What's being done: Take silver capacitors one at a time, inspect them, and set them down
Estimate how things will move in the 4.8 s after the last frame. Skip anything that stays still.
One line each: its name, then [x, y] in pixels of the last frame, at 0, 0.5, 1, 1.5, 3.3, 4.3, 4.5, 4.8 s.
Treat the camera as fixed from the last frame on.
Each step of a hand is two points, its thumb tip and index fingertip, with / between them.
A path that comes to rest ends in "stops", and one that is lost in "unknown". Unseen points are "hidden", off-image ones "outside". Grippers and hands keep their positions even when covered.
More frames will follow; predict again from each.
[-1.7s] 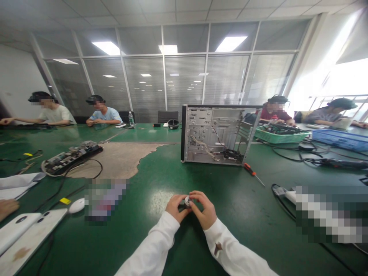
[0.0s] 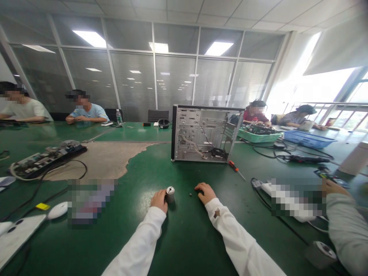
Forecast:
silver cylindrical capacitor: [170, 194] [181, 202] [266, 258] [333, 261] [296, 235] stops
silver cylindrical capacitor: [321, 255] [321, 255] [321, 255] [321, 255] [321, 255] [321, 255] [321, 255] [289, 233]
small dark cap: [190, 195] [190, 195] [190, 195] [190, 195] [304, 231] hidden hidden hidden
left hand: [163, 202]/[168, 191] [175, 204]/[179, 203] [176, 201]/[180, 201] [177, 199]/[180, 199] [167, 194]/[169, 192] stops
right hand: [202, 193]/[195, 190] [181, 211]/[178, 193] [264, 266]/[261, 244] [318, 258]/[329, 249] [307, 231]/[306, 227] [302, 230]/[303, 232] [295, 230]/[297, 220] [287, 225]/[280, 211]

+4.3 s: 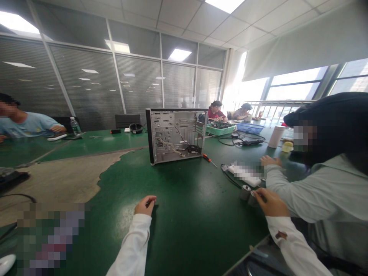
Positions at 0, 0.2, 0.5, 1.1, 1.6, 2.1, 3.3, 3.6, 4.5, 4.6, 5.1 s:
silver cylindrical capacitor: [245, 192] [245, 192] [246, 192] [224, 188] [162, 194] [162, 192] [163, 193] [160, 192] [158, 195] stops
left hand: [154, 201]/[156, 199] [154, 201]/[156, 199] [153, 201]/[156, 199] [153, 201]/[156, 199] [157, 199]/[155, 191] [159, 200]/[160, 189] [160, 207]/[156, 189] [159, 201]/[151, 190] [152, 193]/[153, 192] stops
right hand: [256, 193]/[257, 194] [253, 195]/[253, 187] [248, 194]/[242, 185] [224, 191]/[221, 184] [165, 201]/[161, 185] [163, 202]/[159, 190] [160, 204]/[161, 187] [161, 202]/[162, 186] [159, 204]/[160, 189] stops

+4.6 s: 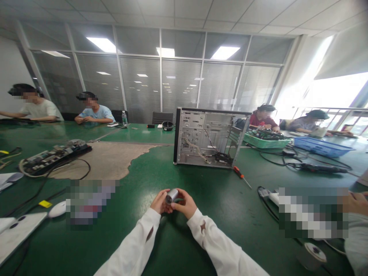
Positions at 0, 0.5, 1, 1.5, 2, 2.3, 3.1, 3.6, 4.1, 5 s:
silver cylindrical capacitor: [172, 196] [170, 198] [171, 198] [174, 195] [180, 188] [182, 188] [172, 198] [169, 198] [169, 199] [172, 203]
left hand: [167, 190]/[170, 190] [167, 191]/[172, 191] [168, 190]/[173, 193] [168, 191]/[173, 193] [169, 191]/[173, 192] [169, 191]/[173, 193] [171, 196]/[171, 194] [175, 204]/[169, 195] [175, 206]/[169, 196] [178, 211]/[175, 201]
right hand: [172, 205]/[176, 191] [172, 204]/[175, 190] [174, 202]/[174, 192] [178, 194]/[174, 192] [187, 186]/[179, 189] [189, 185]/[182, 188] [173, 210]/[177, 187] [173, 211]/[171, 191] [179, 209]/[174, 191] [176, 201]/[174, 200]

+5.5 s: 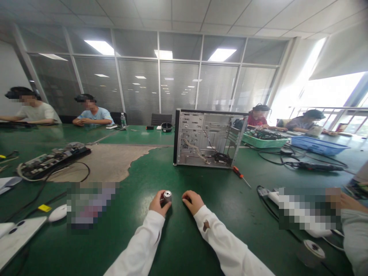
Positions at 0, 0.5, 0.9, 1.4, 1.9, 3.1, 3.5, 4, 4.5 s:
silver cylindrical capacitor: [166, 198] [165, 196] [166, 197] [173, 200] [227, 238] [325, 264] stops
small dark cap: [183, 199] [185, 198] [185, 198] [185, 198] [185, 198] [185, 198] [187, 205] [334, 256] hidden
left hand: [169, 203]/[167, 193] [165, 203]/[164, 191] [163, 204]/[164, 192] [171, 208]/[171, 196] [179, 211]/[181, 205] [176, 205]/[178, 200] [177, 205]/[179, 200] [180, 204]/[181, 199] [180, 205]/[180, 200]
right hand: [185, 200]/[183, 200] [193, 201]/[187, 196] [194, 200]/[187, 197] [179, 208]/[179, 192] [228, 250]/[224, 229] [193, 208]/[188, 193] [189, 207]/[185, 207] [337, 260]/[334, 255] [337, 257]/[330, 253]

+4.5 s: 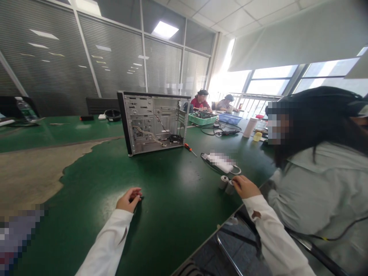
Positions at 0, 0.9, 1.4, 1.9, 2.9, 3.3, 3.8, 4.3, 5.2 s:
silver cylindrical capacitor: [224, 182] [217, 178] [142, 185] [135, 187] [140, 188] [144, 192] [148, 183] [148, 178] [147, 183]
left hand: [140, 195]/[140, 190] [139, 197]/[140, 192] [137, 200]/[135, 188] [139, 192]/[132, 179] [137, 184]/[137, 184] [140, 185]/[139, 187] [138, 188]/[142, 185] [141, 189]/[140, 179] [151, 193]/[142, 176]
right hand: [234, 182]/[232, 181] [219, 181]/[214, 178] [146, 191]/[137, 175] [145, 192]/[141, 174] [147, 197]/[144, 176] [146, 196]/[141, 186] [147, 190]/[148, 181] [149, 182]/[151, 179] [149, 180]/[145, 193]

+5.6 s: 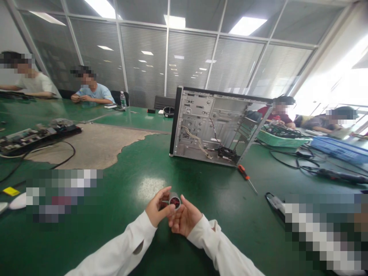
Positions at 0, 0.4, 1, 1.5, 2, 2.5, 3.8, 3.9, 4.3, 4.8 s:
silver cylindrical capacitor: [174, 202] [170, 199] [173, 203] [174, 206] [174, 204] [164, 193] [167, 202] [173, 209] [204, 274] outside
left hand: [174, 205]/[171, 188] [172, 210]/[172, 189] [173, 213]/[171, 189] [176, 214]/[176, 201] [175, 214]/[175, 200] [159, 203]/[162, 188] [159, 209]/[170, 195] [162, 214]/[174, 199] [179, 234]/[185, 217] [178, 224]/[184, 215]
right hand: [181, 194]/[170, 215] [174, 212]/[175, 193] [177, 210]/[177, 195] [179, 209]/[176, 202] [185, 204]/[182, 201] [188, 200]/[186, 199] [178, 223]/[177, 200] [178, 227]/[178, 205] outside/[203, 262] outside

